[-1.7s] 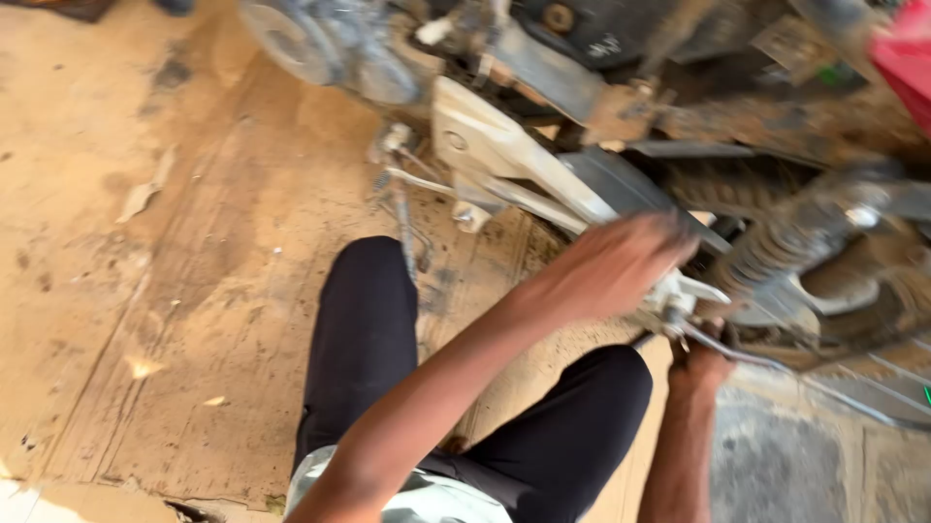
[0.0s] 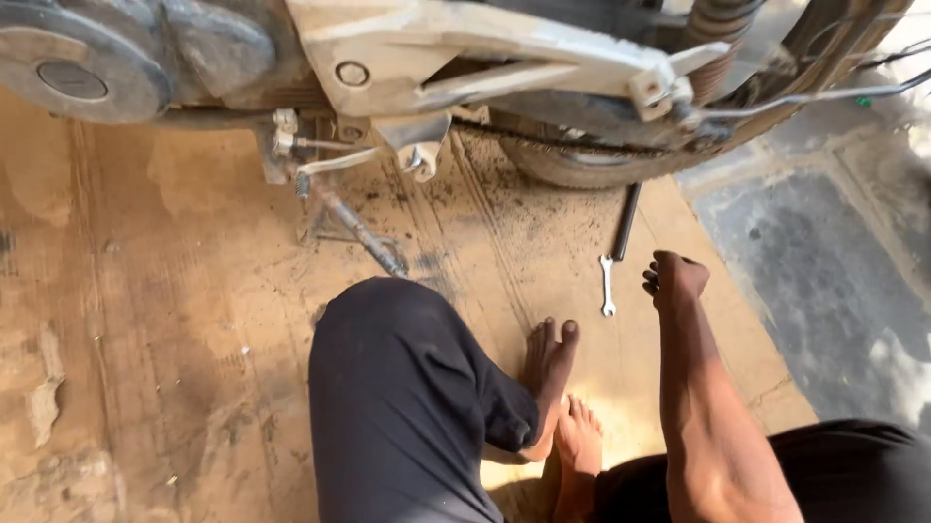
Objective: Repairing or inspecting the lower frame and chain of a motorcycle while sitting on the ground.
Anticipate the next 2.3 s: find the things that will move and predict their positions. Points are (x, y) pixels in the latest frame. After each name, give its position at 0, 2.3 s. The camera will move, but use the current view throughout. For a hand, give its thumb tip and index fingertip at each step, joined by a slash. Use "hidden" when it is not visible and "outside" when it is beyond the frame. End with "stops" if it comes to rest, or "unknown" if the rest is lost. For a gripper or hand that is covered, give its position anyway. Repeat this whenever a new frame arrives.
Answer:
right hand: (658, 254)/(659, 258) (568, 284)/(562, 282)

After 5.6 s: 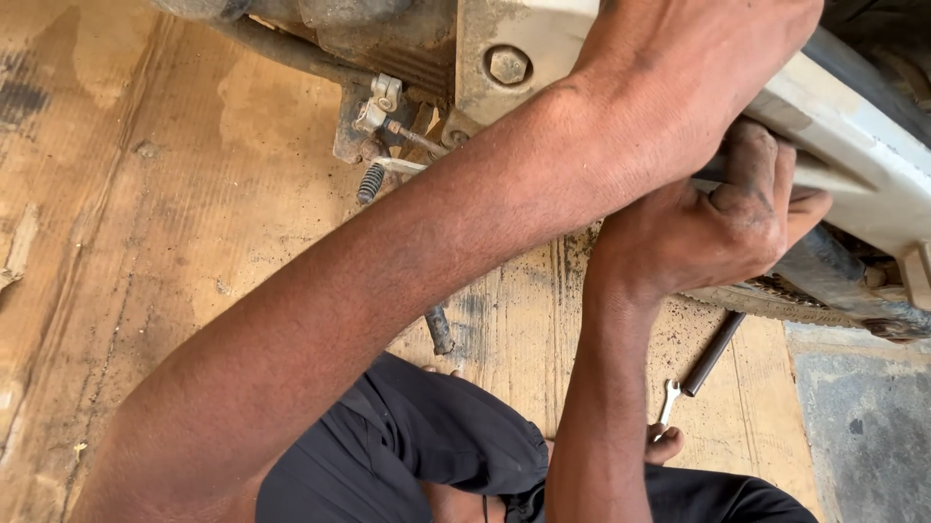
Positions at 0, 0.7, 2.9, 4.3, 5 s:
black plastic chain guard: (866, 80) (848, 89) (840, 69) (815, 83) hidden
right hand: (708, 101)/(709, 116) (724, 125)/(724, 123) (717, 137)/(701, 136) (703, 147)/(682, 146) (727, 191)/(723, 180)

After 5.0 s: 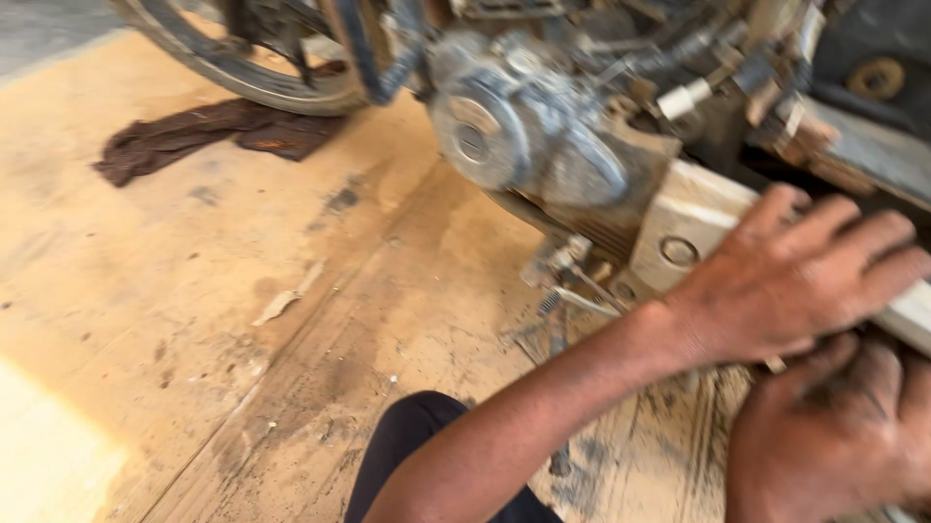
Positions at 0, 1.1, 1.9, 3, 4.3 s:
left hand: (879, 279)/(920, 238) (846, 284)/(922, 248) (822, 288)/(898, 247) (813, 312)/(893, 245) (784, 295)/(826, 252)
right hand: (839, 363)/(838, 355) (828, 367)/(859, 350) (821, 376)/(857, 353) (817, 375)/(853, 353) (774, 338)/(805, 335)

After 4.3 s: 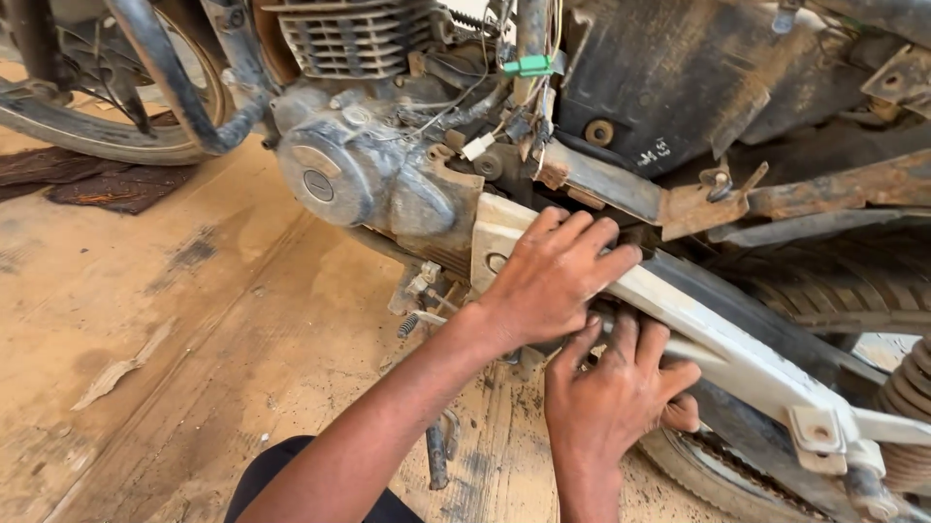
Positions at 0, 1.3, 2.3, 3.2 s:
black plastic chain guard: (723, 299) (682, 282) (687, 266) (673, 273)
left hand: (603, 290)/(625, 253) (582, 268)/(624, 245) (595, 279)/(616, 249) (581, 270)/(602, 245)
right hand: (598, 327)/(621, 322) (735, 334)/(728, 306) (682, 304)/(688, 263) (662, 295)/(681, 251)

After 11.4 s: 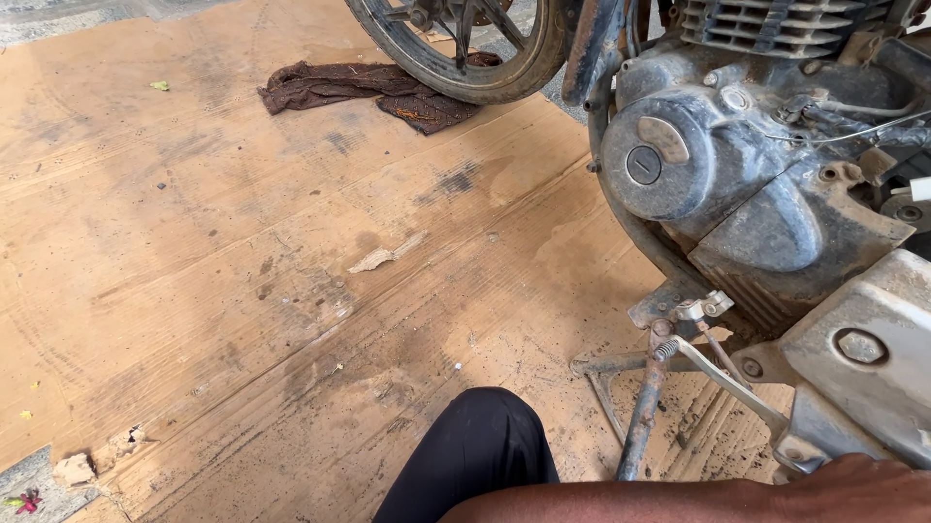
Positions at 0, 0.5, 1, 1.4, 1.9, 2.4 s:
left hand: outside/(930, 512) outside outside (925, 501)/outside (911, 501)/outside (926, 489)/(886, 400)

